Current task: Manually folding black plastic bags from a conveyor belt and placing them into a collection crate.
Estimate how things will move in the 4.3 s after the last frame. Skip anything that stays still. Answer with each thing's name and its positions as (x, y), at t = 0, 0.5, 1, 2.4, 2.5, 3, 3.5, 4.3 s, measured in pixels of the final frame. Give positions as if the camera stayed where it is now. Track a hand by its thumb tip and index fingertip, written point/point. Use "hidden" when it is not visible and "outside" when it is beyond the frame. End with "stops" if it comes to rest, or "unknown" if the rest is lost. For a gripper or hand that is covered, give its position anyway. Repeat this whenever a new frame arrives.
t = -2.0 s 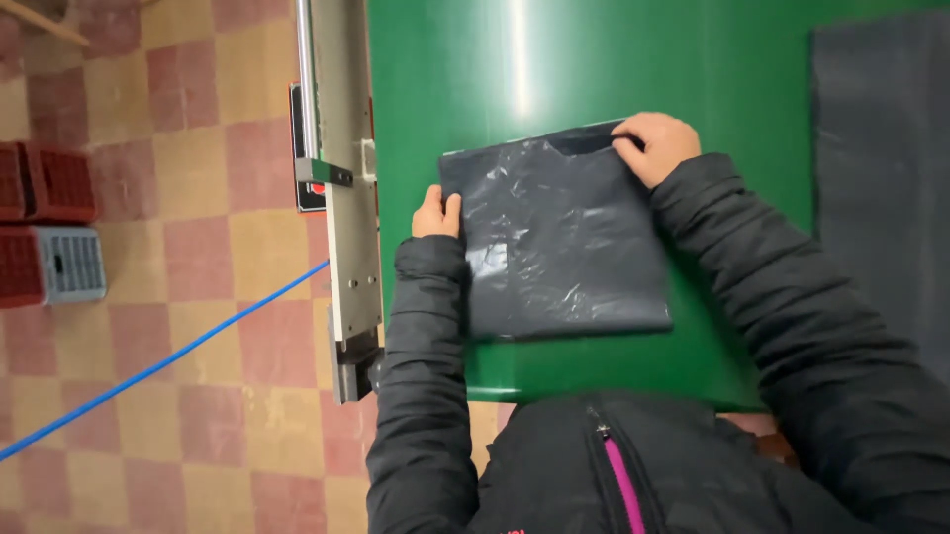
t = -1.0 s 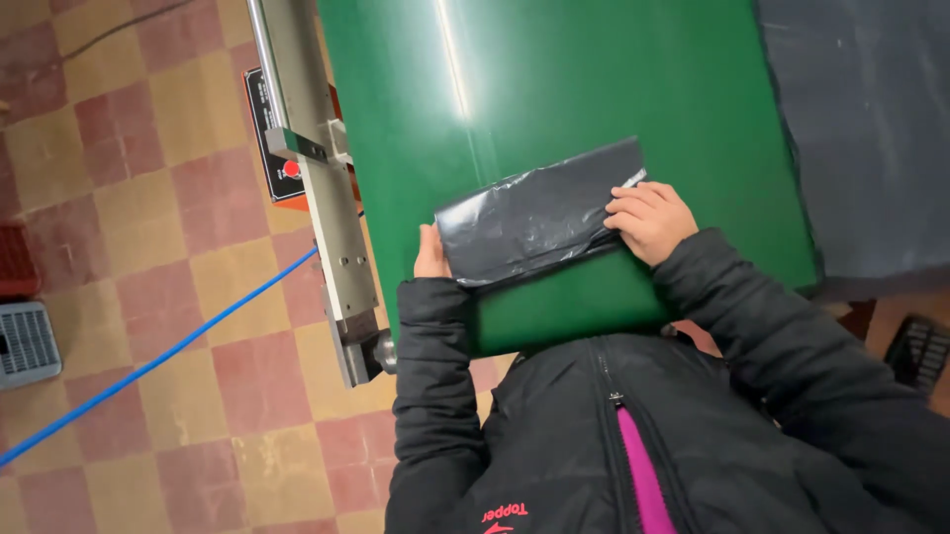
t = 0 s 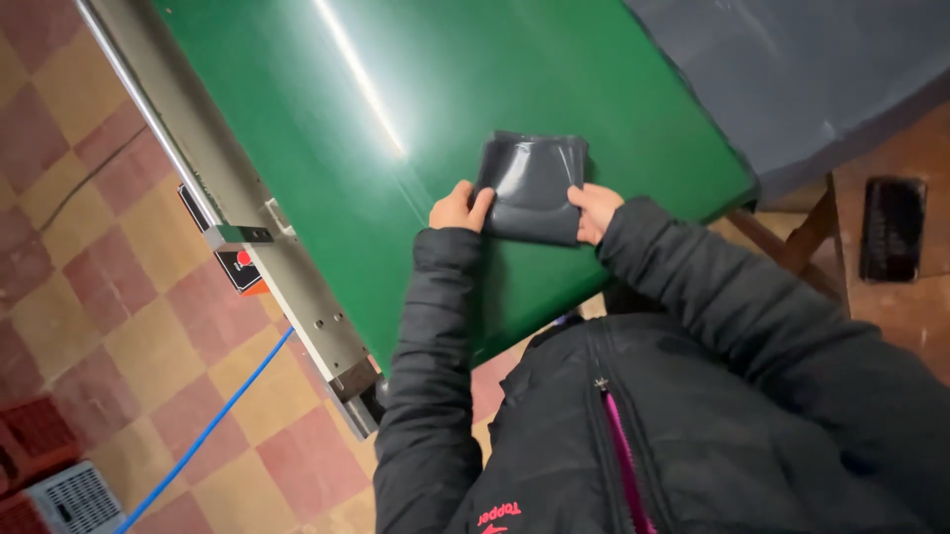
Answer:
black plastic bag: (533, 188) (454, 113) (454, 113) (454, 113) (454, 113) (454, 113) (454, 113) (502, 187)
black plastic bag: (802, 74) (802, 74) outside outside outside outside outside (522, 102)
left hand: (486, 187)/(476, 196) (627, 207)/(610, 166) (716, 184)/(732, 164) (470, 49)/(521, 34) (468, 63)/(514, 49) (600, 115)/(593, 114) (638, 22)/(614, 30) (508, 127)/(483, 130)
right hand: (567, 192)/(555, 194) (713, 246)/(693, 230) (857, 150)/(891, 98) outside (707, 14)/(700, 4) (644, 97)/(625, 66) (707, 48)/(688, 50) (566, 128)/(563, 94)

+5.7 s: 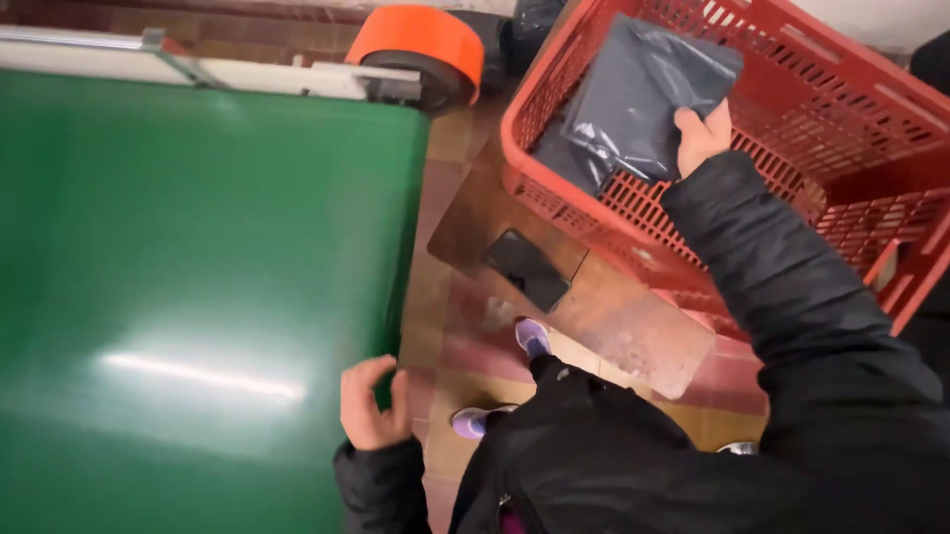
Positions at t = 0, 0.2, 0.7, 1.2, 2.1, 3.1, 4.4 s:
black plastic bag: (646, 101) (599, 131) (572, 170) hidden hidden hidden hidden
black plastic bag: (646, 101) (598, 133) (571, 171) hidden hidden hidden hidden
black plastic bag: hidden hidden outside outside outside (156, 525) outside
left hand: (397, 374)/(383, 366) (417, 372)/(409, 368) (414, 400)/(406, 395) (383, 506)/(337, 508) outside outside outside
right hand: (660, 131)/(662, 105) (630, 135)/(635, 112) (600, 204)/(605, 199) (396, 426)/(377, 400) (285, 477)/(282, 473) (140, 436)/(128, 429) (267, 497)/(221, 461)

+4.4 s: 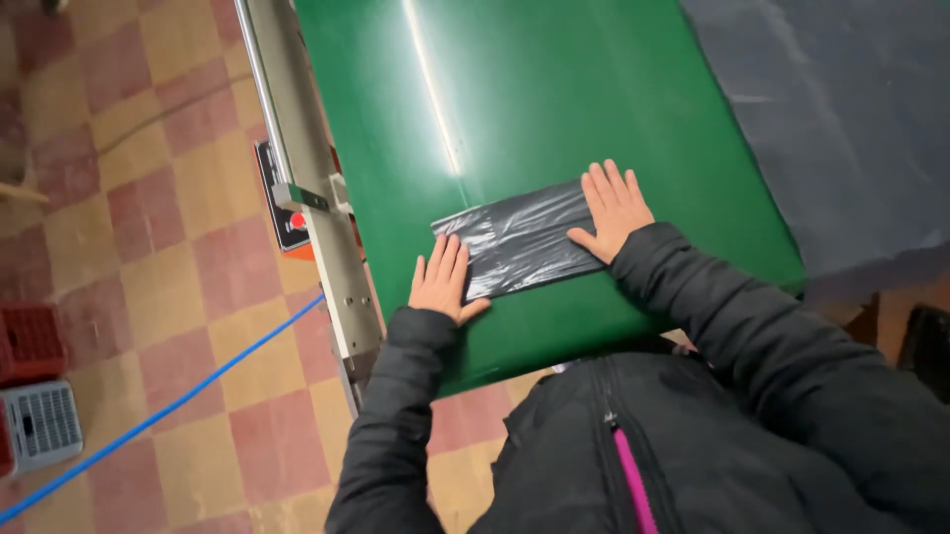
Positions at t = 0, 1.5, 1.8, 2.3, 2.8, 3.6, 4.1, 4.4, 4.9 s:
black plastic bag: (522, 240) outside stops
black plastic bag: (831, 126) outside outside (686, 18) outside outside outside (723, 18) (749, 28)
left hand: (489, 298)/(466, 245) (749, 146)/(780, 127) (754, 77)/(764, 71) outside outside (669, 43)/outside (668, 79)/(667, 73) (667, 6)/(669, 41) outside
right hand: (559, 238)/(571, 178) (783, 204)/(779, 177) (871, 130)/(876, 102) outside outside (794, 15)/(787, 3) (680, 86)/(671, 56) (724, 82)/(716, 71) (759, 72)/(763, 76)

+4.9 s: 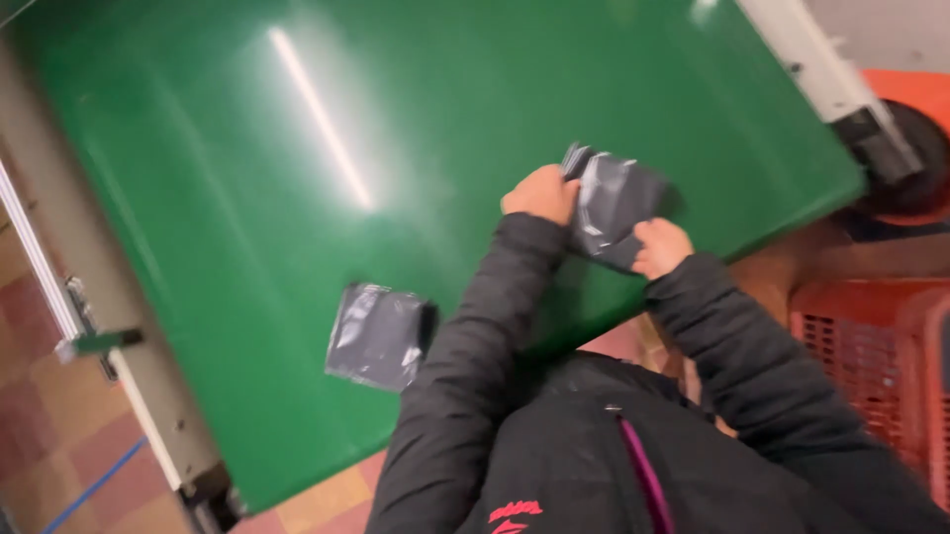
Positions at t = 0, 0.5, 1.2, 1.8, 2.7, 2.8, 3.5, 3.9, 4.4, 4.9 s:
black plastic bag: (378, 337) (411, 405) (463, 403) outside hidden hidden hidden hidden hidden hidden
black plastic bag: (616, 208) (481, 320) (463, 391) outside hidden hidden hidden hidden hidden hidden
black plastic bag: hidden hidden hidden hidden (375, 404) (375, 404) (342, 431) (331, 424) (357, 349) (345, 383)
left hand: (581, 181)/(559, 181) (437, 330)/(421, 327) (449, 367)/(431, 357) (689, 436)/(697, 420) (553, 461)/(542, 437) (506, 473)/(487, 451) outside/(394, 518) (285, 470)/(279, 461) (280, 322)/(272, 324) (289, 364)/(334, 339)
right hand: (642, 228)/(646, 231) (516, 328)/(517, 299) (484, 395)/(498, 330) outside (878, 414)/(870, 390) (808, 453)/(802, 423) (519, 477)/(485, 481) (462, 376)/(458, 362) (388, 261)/(383, 235) (400, 319)/(381, 306)

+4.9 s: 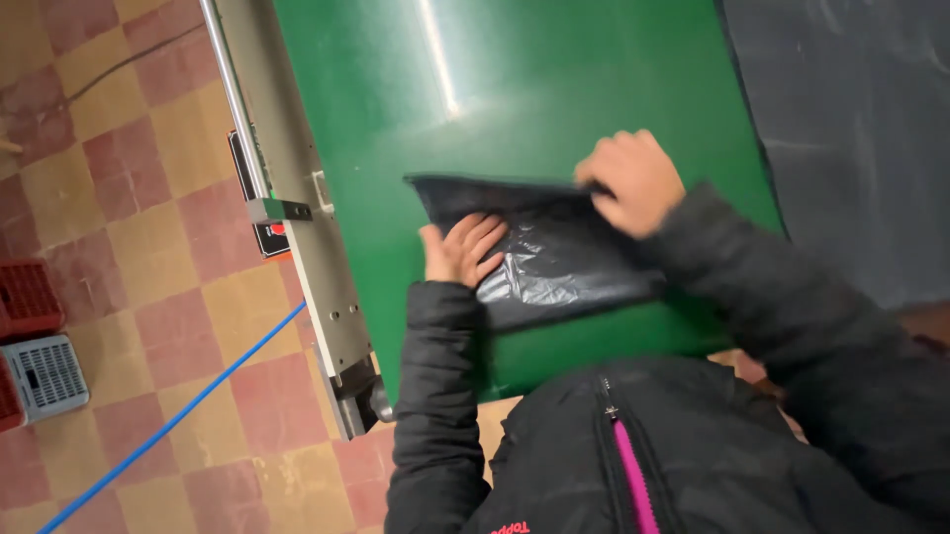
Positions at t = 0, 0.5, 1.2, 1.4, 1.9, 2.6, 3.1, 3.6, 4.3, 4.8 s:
black plastic bag: (537, 249) (536, 258) (600, 252) (610, 251) (597, 177) stops
black plastic bag: (846, 133) (846, 133) (846, 133) (846, 133) (846, 133) (864, 40) (785, 82) (792, 61) (861, 74) (862, 83)
left hand: (442, 224)/(479, 212) (458, 296)/(439, 267) (551, 243)/(550, 244) (569, 224)/(544, 227) (759, 262)/(784, 232) (835, 78)/(842, 62) (684, 31)/(664, 27) (705, 58)/(720, 58) (786, 154)/(789, 126) (828, 60)/(802, 91)
right hand: (597, 198)/(584, 179) (617, 274)/(602, 263) (610, 277)/(597, 265) (631, 265)/(615, 256) (792, 274)/(786, 253) outside outside outside (943, 120)/(942, 95) (855, 151)/(842, 139)

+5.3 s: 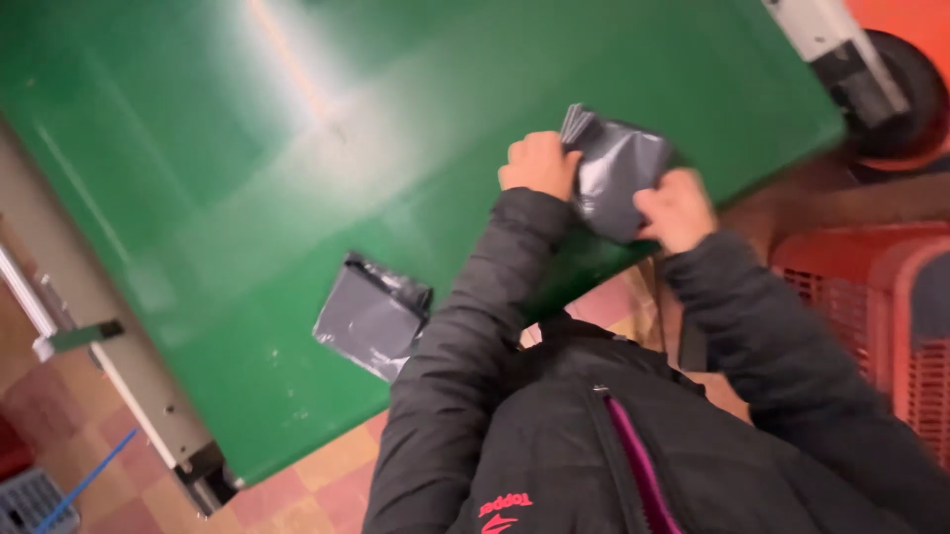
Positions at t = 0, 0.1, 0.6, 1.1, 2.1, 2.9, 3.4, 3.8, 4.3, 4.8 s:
black plastic bag: (371, 316) (371, 316) (415, 355) (402, 408) outside (882, 298) hidden hidden hidden hidden
black plastic bag: (616, 175) (638, 193) (562, 271) (417, 320) (609, 427) (834, 293) hidden hidden hidden hidden
black plastic bag: hidden hidden hidden hidden hidden (301, 359) (301, 359) (301, 359) (313, 379) (366, 423)
left hand: (585, 157)/(560, 154) (605, 182)/(585, 175) (397, 315)/(378, 309) (389, 296)/(401, 299) (596, 436)/(573, 386) (622, 425)/(624, 420) (593, 455)/(588, 447) (470, 482)/(430, 458) (363, 517)/(343, 500) (281, 511)/(269, 500)
right hand: (646, 190)/(654, 165) (658, 184)/(689, 124) (603, 238)/(588, 221) (447, 314)/(446, 305) (652, 457)/(640, 409) (852, 322)/(855, 317) (870, 344)/(885, 318) unknown

